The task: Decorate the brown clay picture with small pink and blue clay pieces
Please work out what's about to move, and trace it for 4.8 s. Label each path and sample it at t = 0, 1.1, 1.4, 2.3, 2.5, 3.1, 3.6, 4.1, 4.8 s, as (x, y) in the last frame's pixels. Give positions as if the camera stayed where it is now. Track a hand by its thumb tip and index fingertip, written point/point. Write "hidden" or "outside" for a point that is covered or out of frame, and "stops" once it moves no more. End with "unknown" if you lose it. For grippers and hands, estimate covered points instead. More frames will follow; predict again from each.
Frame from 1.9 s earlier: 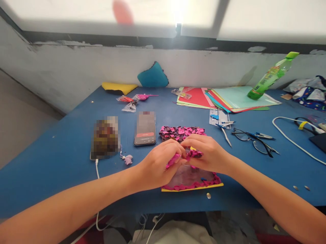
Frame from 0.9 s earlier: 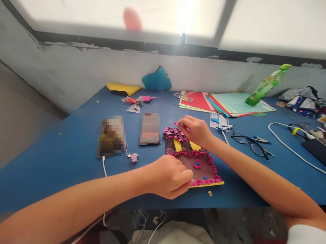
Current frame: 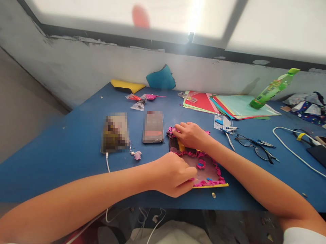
left hand: (194, 180)/(182, 183) (188, 140)/(184, 139) (191, 139)/(185, 138) (192, 140)/(186, 140) (191, 140)/(186, 140) (196, 146)/(187, 145) (196, 144)/(192, 145) (195, 140)/(192, 140) (194, 138)/(196, 137)
right hand: (178, 134)/(176, 135) (190, 137)/(190, 142) (189, 137)/(189, 143) (189, 138)/(188, 145) (189, 139)/(188, 145) (189, 145)/(191, 152) (193, 142)/(195, 154) (194, 138)/(192, 152) (197, 135)/(197, 141)

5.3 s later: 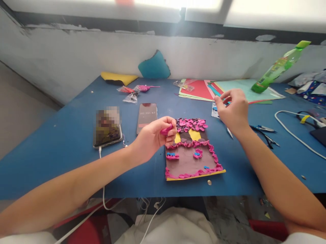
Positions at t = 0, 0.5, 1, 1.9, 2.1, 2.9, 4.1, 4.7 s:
pink clay lump: (167, 130) (174, 133) (181, 136) (189, 135) (189, 137) (184, 129) (186, 125) (185, 120)
left hand: (174, 128)/(175, 129) (183, 122)/(181, 129) (186, 126)/(192, 134) (193, 134)/(194, 141) (193, 135)/(195, 142) (186, 121)/(181, 144) (180, 124)/(175, 142) (176, 123)/(171, 140)
right hand: (214, 99)/(219, 103) (183, 130)/(188, 125) (179, 140)/(180, 132) (187, 135)/(179, 134) (189, 135)/(181, 137) (187, 134)/(175, 123) (189, 130)/(183, 122) (195, 113)/(198, 118)

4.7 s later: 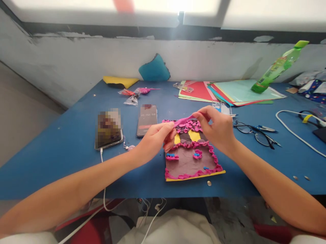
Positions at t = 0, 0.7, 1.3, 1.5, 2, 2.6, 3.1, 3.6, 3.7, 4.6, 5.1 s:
pink clay lump: (184, 121) (182, 139) (184, 129) (185, 124) (184, 133) (184, 128) (177, 125) (186, 131) (187, 129) (177, 128) (182, 128)
left hand: (175, 123)/(170, 140) (185, 129)/(170, 145) (187, 126)/(169, 142) (187, 125)/(168, 141) (185, 126)/(178, 144) (188, 127)/(178, 143) (180, 119)/(180, 135) (189, 130)/(181, 145) (188, 130)/(179, 145) (178, 120)/(169, 141) (183, 124)/(176, 142)
right hand: (194, 113)/(197, 119) (178, 142)/(185, 137) (186, 130)/(186, 129) (190, 118)/(193, 120) (181, 135)/(182, 130) (185, 129)/(187, 131) (186, 126)/(188, 115) (185, 133)/(186, 134) (186, 131)/(188, 132) (182, 134)/(177, 126) (187, 128)/(187, 128)

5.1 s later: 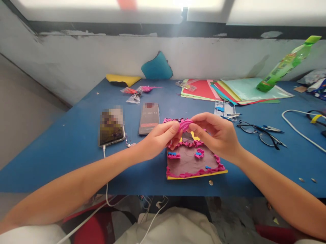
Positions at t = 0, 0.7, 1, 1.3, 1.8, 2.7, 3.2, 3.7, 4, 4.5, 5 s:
pink clay lump: (183, 126) (187, 125) (187, 126) (188, 119) (189, 121) (184, 119) (187, 125) (184, 126) (186, 120) (182, 123) (182, 126)
left hand: (185, 123)/(178, 141) (191, 127)/(180, 132) (192, 127)/(177, 132) (186, 122)/(179, 127) (183, 121)/(186, 123) (185, 124)/(180, 124) (188, 124)/(190, 129) (192, 129)/(184, 129) (188, 125)/(180, 126) (185, 122)/(180, 125) (191, 131)/(182, 130)
right hand: (189, 127)/(189, 127) (184, 131)/(183, 124) (183, 130)/(183, 132) (193, 115)/(195, 120) (195, 119)/(183, 113) (194, 115)/(193, 114) (185, 127)/(184, 125) (184, 129)/(184, 128) (194, 117)/(194, 119) (189, 122)/(189, 124) (186, 126)/(187, 127)

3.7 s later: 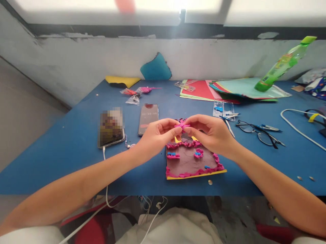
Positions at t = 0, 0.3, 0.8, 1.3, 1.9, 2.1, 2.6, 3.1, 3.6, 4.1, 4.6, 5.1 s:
pink clay lump: (182, 126) (185, 121) (181, 124) (181, 126) (184, 126) (184, 128) (181, 127) (183, 130) (188, 122) (185, 121) (184, 127) (187, 118)
left hand: (190, 129)/(183, 130) (187, 125)/(179, 127) (184, 122)/(179, 126) (189, 131)/(181, 130) (188, 133)/(181, 126) (189, 133)/(182, 124) (180, 131)/(180, 127) (181, 133)/(180, 136) (187, 133)/(184, 133) (183, 126)/(188, 120) (190, 129)/(181, 133) (183, 124)/(175, 129)
right hand: (183, 129)/(183, 128) (193, 117)/(193, 119) (188, 123)/(188, 124) (185, 126)/(186, 128) (184, 123)/(193, 121) (184, 127)/(185, 127) (180, 133)/(179, 127) (182, 133)/(184, 133) (190, 118)/(196, 120) (185, 128)/(190, 128) (184, 133)/(183, 131) (195, 112)/(199, 114)

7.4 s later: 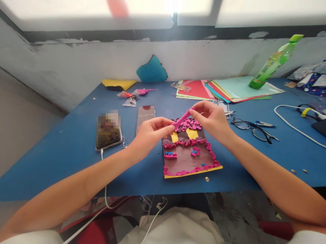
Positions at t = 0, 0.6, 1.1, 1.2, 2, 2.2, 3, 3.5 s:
pink clay lump: (182, 119) (175, 126) (178, 123) (179, 123) (176, 126) (177, 125) (182, 125) (180, 123)
left hand: (178, 127)/(176, 125) (184, 130)/(178, 126) (181, 126)/(175, 125) (181, 126)/(175, 124) (179, 124)/(178, 124) (184, 127)/(181, 129) (184, 127)/(178, 142) (174, 118)/(172, 142)
right hand: (188, 111)/(192, 112) (176, 127)/(174, 125) (179, 126)/(180, 126) (181, 123)/(182, 124) (176, 130)/(177, 123) (176, 130)/(179, 128) (185, 118)/(188, 129) (188, 117)/(184, 122)

